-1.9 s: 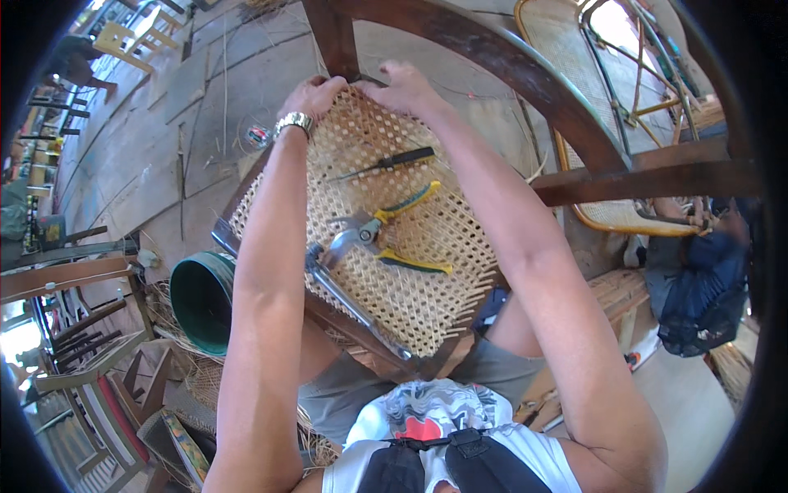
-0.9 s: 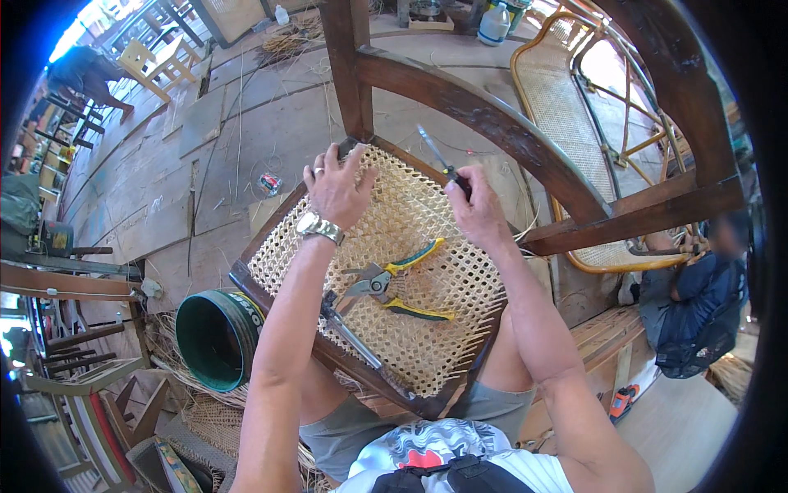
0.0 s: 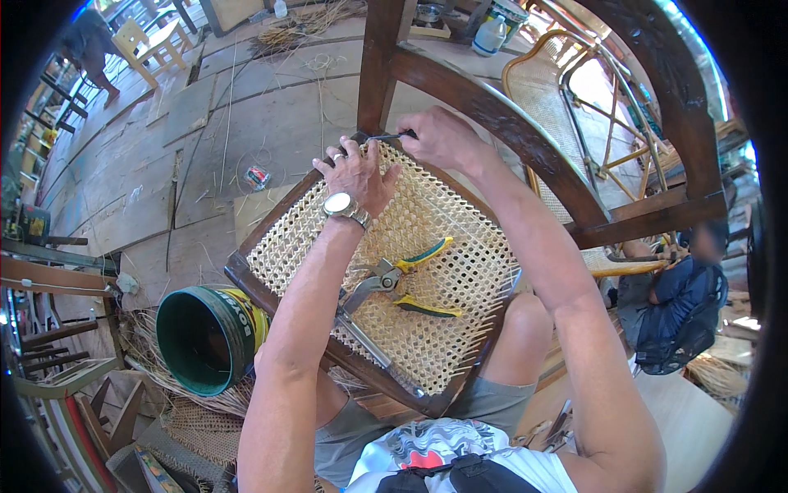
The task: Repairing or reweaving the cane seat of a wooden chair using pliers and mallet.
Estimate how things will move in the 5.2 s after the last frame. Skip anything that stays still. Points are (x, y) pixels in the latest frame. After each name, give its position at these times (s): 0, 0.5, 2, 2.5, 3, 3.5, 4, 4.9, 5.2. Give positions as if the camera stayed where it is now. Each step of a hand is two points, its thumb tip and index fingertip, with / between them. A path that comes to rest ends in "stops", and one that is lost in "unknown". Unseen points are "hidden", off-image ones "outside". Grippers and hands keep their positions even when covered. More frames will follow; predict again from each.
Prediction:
black and yellow utility knife: (401, 134) (395, 129) hidden (361, 101) (359, 94) (476, 306) (454, 344) stops
metal-handled hammer: (376, 351) (376, 351) (376, 351) (376, 351) (376, 351) (376, 351) (376, 351) (383, 254) (414, 155)
left hand: (394, 169)/(369, 143) (395, 167)/(370, 143) (402, 170)/(370, 141) (388, 171)/(369, 140) (389, 171)/(371, 140) (385, 162)/(369, 129) (356, 145)/(346, 120) (353, 139)/(328, 160) (354, 141)/(329, 160)
right hand: (406, 137)/(405, 134) (402, 137)/(401, 129) (306, 105)/(330, 104) (340, 114)/(332, 92) (359, 86)/(366, 77) (483, 317)/(494, 311) (461, 357)/(469, 344) (404, 280)/(395, 245) (426, 175)/(424, 158)

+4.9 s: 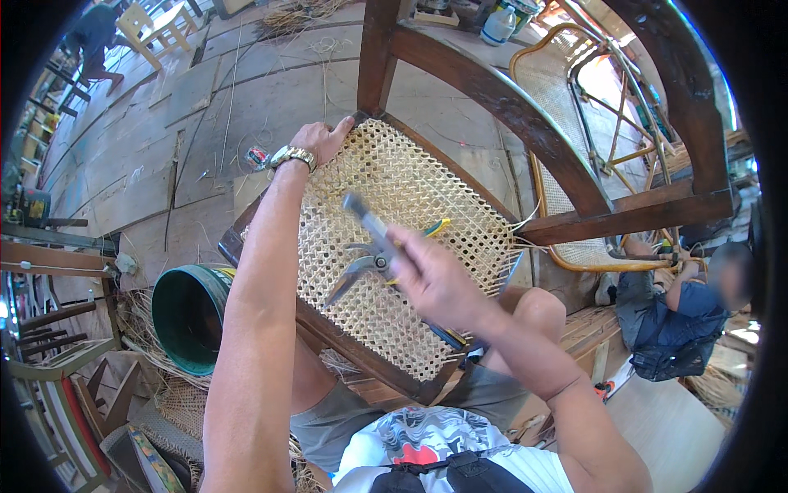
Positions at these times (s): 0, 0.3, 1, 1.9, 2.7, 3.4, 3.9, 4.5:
metal-handled hammer: (379, 232) (416, 135) (409, 134) (552, 393) (522, 395) (525, 410) (542, 426) (542, 426)
left hand: (356, 119)/(331, 140) (357, 121)/(332, 140) (357, 123)/(331, 143) (367, 409)/(356, 396) (407, 414)/(408, 396) (329, 454)/(327, 428) (256, 389)/(239, 354) (230, 340)/(244, 321)
right hand: (400, 260)/(392, 223) (428, 156)/(426, 139) (424, 150)/(421, 136) (516, 386)/(527, 372) (509, 395)/(516, 391) (507, 400)/(518, 395) (552, 356)/(566, 342) (600, 183)/(585, 171)

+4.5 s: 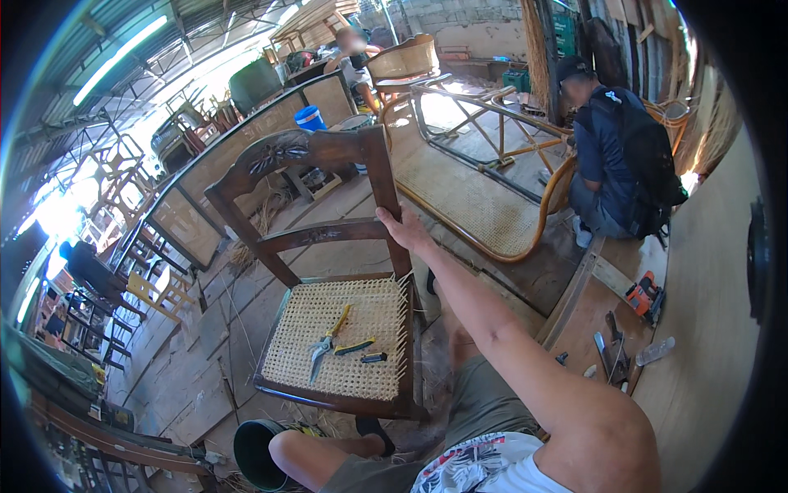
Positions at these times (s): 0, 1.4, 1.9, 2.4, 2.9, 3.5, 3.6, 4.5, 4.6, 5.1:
left hand: (283, 449)/(295, 441) (299, 384)/(316, 381) (282, 362)/(276, 361) (329, 376)/(331, 370) (378, 376)/(378, 370) (441, 379)/(442, 372) (438, 378)/(440, 370) (408, 364)/(412, 353) (406, 362)/(411, 352) (397, 353)/(400, 337)
right hand: (375, 211)/(392, 209) (388, 243)/(394, 247) (430, 249)/(434, 249) (436, 266)/(436, 270) (428, 270)/(430, 280) (416, 272)/(420, 279) stops

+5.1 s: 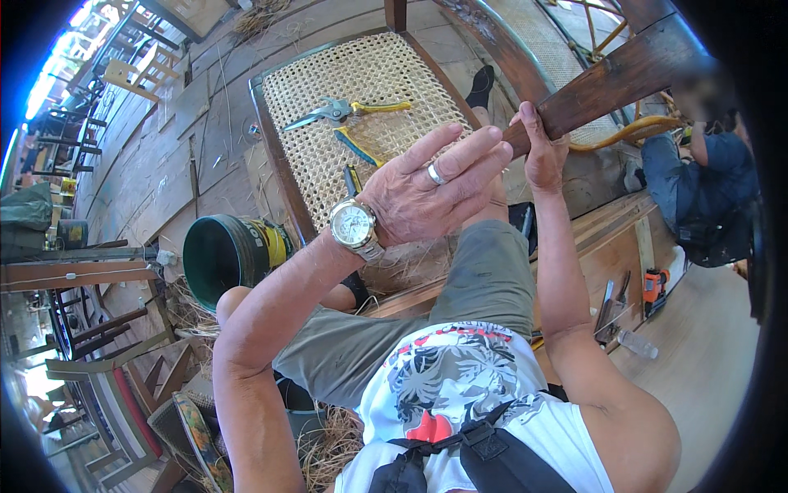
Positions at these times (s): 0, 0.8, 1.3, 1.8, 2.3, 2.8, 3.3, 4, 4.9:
wooden chair with cane seat: (359, 126) (366, 123) (363, 131) (371, 160) (382, 158) (385, 161) (382, 169) stops
left hand: (467, 195)/(488, 176) (431, 193)/(439, 175) (260, 140)/(272, 152) (273, 164)/(279, 184) (278, 159)/(253, 160) (405, 85)/(374, 63) (481, 131)/(448, 101) (319, 231)/(299, 206) (322, 259)/(323, 267)
right hand: (528, 104)/(522, 114) (513, 104)/(512, 113) (511, 113)/(517, 120) (539, 178)/(532, 176) (573, 195)/(556, 187) (560, 195)/(551, 185) (541, 185)/(540, 180) (517, 271)/(521, 266) (535, 227)/(550, 197)

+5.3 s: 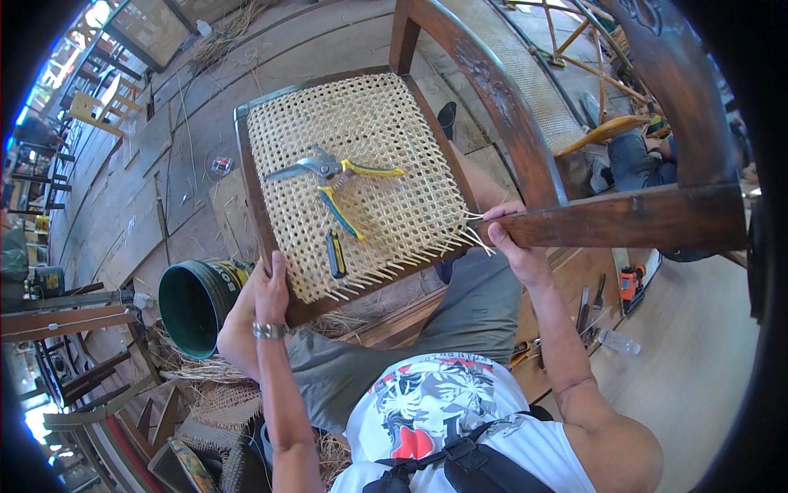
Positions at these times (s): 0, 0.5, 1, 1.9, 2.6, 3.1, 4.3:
wooden chair with cane seat: (355, 182) (365, 152) (345, 118) (293, 133) (333, 154) (336, 154) (347, 146)
yellow and green handled pliers: (336, 175) (336, 175) (336, 175) (336, 175) (336, 175) (336, 175) (316, 141)
left hand: (278, 249)/(285, 258) (283, 247)/(270, 245) (247, 177)/(226, 187) (296, 222)/(314, 228) (237, 253)/(252, 247) (244, 239)/(268, 217) (235, 163)/(233, 184)
right hand: (491, 224)/(496, 218) (488, 232)/(493, 209) (420, 196)/(433, 187) (295, 243)/(311, 212) (388, 293)/(392, 270) (399, 304)/(402, 271) (345, 192)/(343, 158)

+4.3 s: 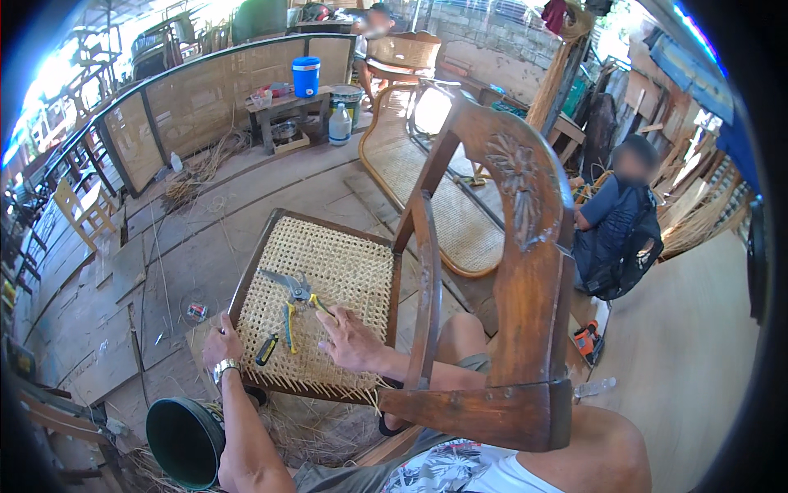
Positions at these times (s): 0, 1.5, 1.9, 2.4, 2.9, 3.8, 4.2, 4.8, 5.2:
wooden chair with cane seat: (318, 302) (303, 312) (303, 317) (307, 317) (312, 328) stops
black and yellow utility knife: (266, 349) (266, 349) (266, 349) (266, 349) (262, 352) (260, 306) (267, 316) stops
yellow and green handled pliers: (303, 299) (295, 266) (293, 259) (300, 273) stops
flat gray metal blade: (277, 279) (279, 284) (281, 286) (286, 293) stops
left hand: (223, 315)/(218, 334) (221, 316)/(220, 339) (224, 315)/(221, 338) (219, 310)/(219, 320) (265, 349)/(248, 339) (249, 281)/(237, 274) (269, 320)/(242, 311) (280, 348)/(263, 338) (299, 352)/(285, 345)
right hand: (324, 340)/(320, 313) (315, 294)/(323, 255) (316, 277)/(316, 244) (366, 335)/(353, 307) (393, 354)/(380, 340) (394, 342)/(385, 327) (390, 338)/(388, 333) (395, 332)/(394, 331) (401, 332)/(398, 327)

